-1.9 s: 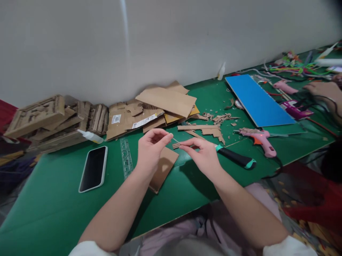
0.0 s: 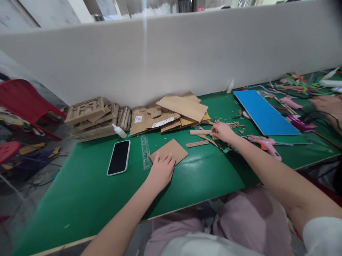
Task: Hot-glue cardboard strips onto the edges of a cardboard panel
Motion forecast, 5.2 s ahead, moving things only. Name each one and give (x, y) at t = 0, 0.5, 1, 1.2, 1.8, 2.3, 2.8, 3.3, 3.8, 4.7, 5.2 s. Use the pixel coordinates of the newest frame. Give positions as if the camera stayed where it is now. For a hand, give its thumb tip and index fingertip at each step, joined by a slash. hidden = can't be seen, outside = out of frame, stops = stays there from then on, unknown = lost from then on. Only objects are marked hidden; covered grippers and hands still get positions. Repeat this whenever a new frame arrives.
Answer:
square cardboard panel: (169, 154) (168, 156) (168, 158) (168, 158) (168, 158) (168, 158) (166, 157) (165, 162) stops
stepped cardboard piece with long arm: (209, 132) (196, 126) (169, 142) (169, 144) (170, 143) (173, 142) (172, 142) (178, 141) (173, 131) (176, 145) (177, 145)
left hand: (173, 166)/(176, 160) (170, 169)/(173, 164) (141, 153)/(145, 149) (142, 155)/(148, 152) (151, 158)/(157, 157) (151, 159)/(157, 157) (153, 157)/(153, 152) (153, 158)/(152, 143) (148, 153)/(146, 144) (153, 154)/(156, 151) (151, 156)/(149, 144)
right hand: (211, 133)/(212, 133) (195, 124)/(196, 125) (167, 142)/(171, 142) (167, 143)/(170, 142) (167, 143)/(171, 142) (175, 138)/(175, 140) (172, 141)/(174, 141) (177, 138)/(177, 140) (176, 131)/(176, 132) (186, 146)/(180, 146) (188, 146)/(182, 145)

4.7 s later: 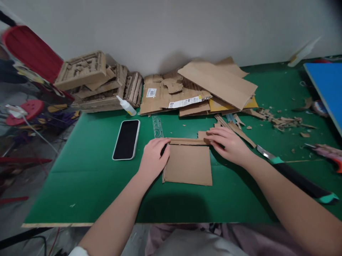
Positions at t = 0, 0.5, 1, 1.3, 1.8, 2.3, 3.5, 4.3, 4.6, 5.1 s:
stepped cardboard piece with long arm: (202, 140) (203, 140) (204, 140) (204, 140) (205, 140) (205, 142) (205, 142) (224, 127) (196, 155) (335, 212)
left hand: (169, 146)/(172, 141) (166, 147)/(164, 130) (165, 146)/(165, 131) (166, 146)/(166, 132) (169, 146)/(165, 132) (169, 146)/(167, 132) (169, 146)/(168, 133) (166, 143)/(165, 126) (273, 184)/(278, 174) (340, 222)/(322, 207)
right hand: (214, 143)/(206, 141) (217, 143)/(210, 140) (213, 147)/(211, 141) (214, 146)/(214, 146) (215, 145)/(215, 147) (215, 147)/(215, 148) (214, 146)/(211, 148) (242, 139)/(243, 143) (283, 176)/(284, 182) outside

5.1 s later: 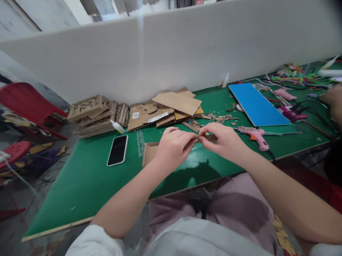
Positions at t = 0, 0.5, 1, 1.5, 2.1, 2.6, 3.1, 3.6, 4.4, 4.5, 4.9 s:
stepped cardboard piece with long arm: (198, 139) (196, 140) (193, 146) (198, 135) (200, 149) (205, 147) stops
green and black utility knife: (244, 154) (244, 154) (244, 154) (244, 154) (234, 148) (244, 152) (246, 175) (243, 186) stops
left hand: (196, 140)/(196, 139) (195, 138)/(196, 140) (196, 138)/(194, 140) (194, 140)/(197, 139) (202, 156)/(204, 153) (207, 154)/(209, 151) (211, 160)/(209, 150) (215, 165)/(213, 154) stops
right hand: (203, 139)/(202, 139) (200, 137)/(197, 137) (198, 139)/(196, 140) (215, 132)/(212, 129) (233, 144)/(232, 136) (246, 144)/(241, 137) (227, 155)/(226, 148) (222, 162)/(216, 153) (221, 157)/(217, 150) (221, 156)/(216, 149) unknown

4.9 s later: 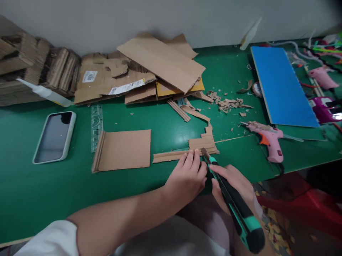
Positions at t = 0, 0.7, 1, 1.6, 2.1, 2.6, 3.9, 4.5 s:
green and black utility knife: (231, 197) (230, 196) (232, 199) (230, 197) (236, 203) hidden (236, 201) (233, 201)
left hand: (206, 177)/(203, 162) (205, 174)/(203, 162) (202, 171)/(203, 155) stops

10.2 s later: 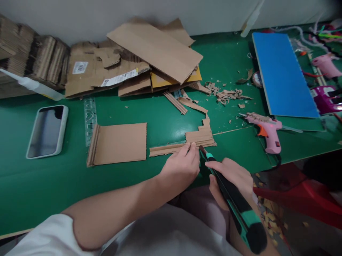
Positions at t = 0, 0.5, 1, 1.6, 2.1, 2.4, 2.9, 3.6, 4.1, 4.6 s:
green and black utility knife: (232, 194) (241, 199) (231, 197) (228, 192) (227, 189) (225, 187) (226, 188) (215, 194) (234, 206) (244, 178)
left hand: (198, 163)/(199, 150) (197, 162)/(199, 148) (198, 162)/(199, 149) (199, 163)/(200, 150) (199, 164)/(199, 148) (199, 166)/(199, 150) (200, 166)/(199, 153) (194, 161)/(195, 155) (188, 158)/(196, 148) (197, 166)/(197, 146)
right hand: (211, 174)/(206, 167) (219, 177)/(215, 168) (213, 177)/(206, 166) (212, 175)/(206, 163) (211, 173)/(207, 164) (210, 173)/(206, 163) (210, 171)/(203, 162) (204, 178)/(201, 167) (216, 184)/(221, 173) (257, 183)/(252, 161)

